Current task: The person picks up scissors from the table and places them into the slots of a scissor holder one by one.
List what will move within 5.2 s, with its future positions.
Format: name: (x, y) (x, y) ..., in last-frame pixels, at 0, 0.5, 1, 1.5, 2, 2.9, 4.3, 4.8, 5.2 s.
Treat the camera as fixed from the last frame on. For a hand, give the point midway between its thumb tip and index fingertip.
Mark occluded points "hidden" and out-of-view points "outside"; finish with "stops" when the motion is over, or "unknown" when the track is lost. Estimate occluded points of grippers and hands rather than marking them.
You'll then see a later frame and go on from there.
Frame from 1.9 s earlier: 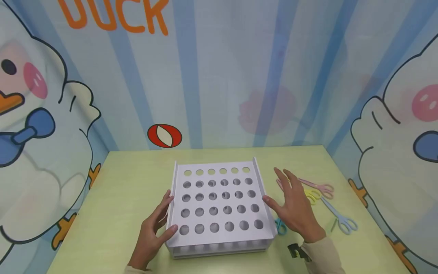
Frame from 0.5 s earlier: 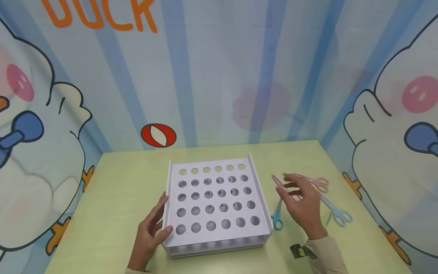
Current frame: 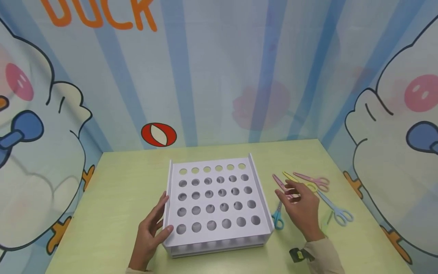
teal-handled scissors: (278, 214) (278, 214) (278, 214) (278, 212) (278, 209) (278, 204) (282, 186) (283, 182) (283, 182)
right hand: (276, 183) (274, 190) (274, 201) (272, 208) (275, 209) (274, 201) (277, 184) (276, 177) (277, 177)

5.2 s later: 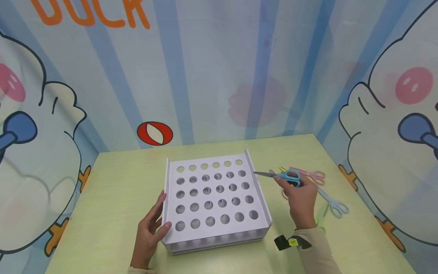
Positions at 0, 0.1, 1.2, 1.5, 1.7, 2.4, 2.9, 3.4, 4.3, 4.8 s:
teal-handled scissors: (279, 176) (280, 175) (254, 194) (247, 200) (242, 205) (239, 212) stops
right hand: (274, 173) (274, 172) (250, 190) (242, 199) (238, 201) (236, 208) (238, 209) (237, 209) (248, 194) (262, 180)

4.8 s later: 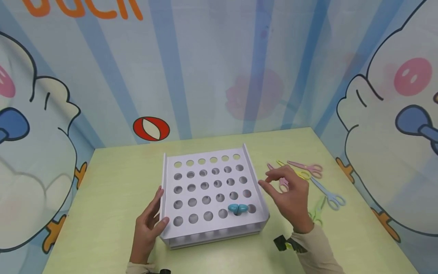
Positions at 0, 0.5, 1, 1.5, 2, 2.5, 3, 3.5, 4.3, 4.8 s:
right hand: (260, 175) (273, 170) (277, 170) (282, 171) (283, 174) (279, 174) stops

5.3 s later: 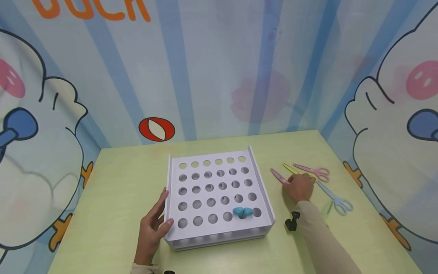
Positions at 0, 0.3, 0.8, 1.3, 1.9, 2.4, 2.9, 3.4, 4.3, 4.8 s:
pink scissors: (284, 181) (284, 180) (284, 174) (284, 157) (278, 154) (272, 156) (257, 170) (248, 182) (240, 194) (239, 194)
right hand: (283, 179) (282, 178) (280, 172) (280, 157) (270, 153) (266, 154) (252, 170) (246, 182) (237, 194) (237, 193)

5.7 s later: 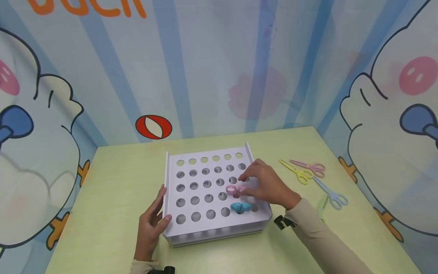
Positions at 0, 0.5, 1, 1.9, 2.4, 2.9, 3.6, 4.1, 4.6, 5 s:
light green scissors: (321, 208) (321, 208) (321, 208) (321, 208) (321, 208) (321, 208) (321, 210) (317, 207) (317, 201) (313, 197)
right hand: (238, 183) (248, 172) (267, 163) (308, 177) (314, 191) (314, 210) (313, 208) (310, 207) (305, 202) (302, 198)

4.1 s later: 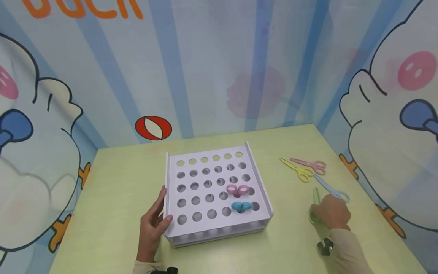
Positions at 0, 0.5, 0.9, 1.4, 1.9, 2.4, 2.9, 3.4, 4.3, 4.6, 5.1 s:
light green scissors: (317, 205) (315, 200) (311, 197) (310, 191) (312, 182) (312, 172) (296, 163) (262, 160) (242, 170) (239, 175) (237, 171)
right hand: (312, 205) (306, 200) (303, 196) (301, 189) (303, 180) (301, 171) (289, 163) (257, 160) (241, 168) (239, 172) (237, 170)

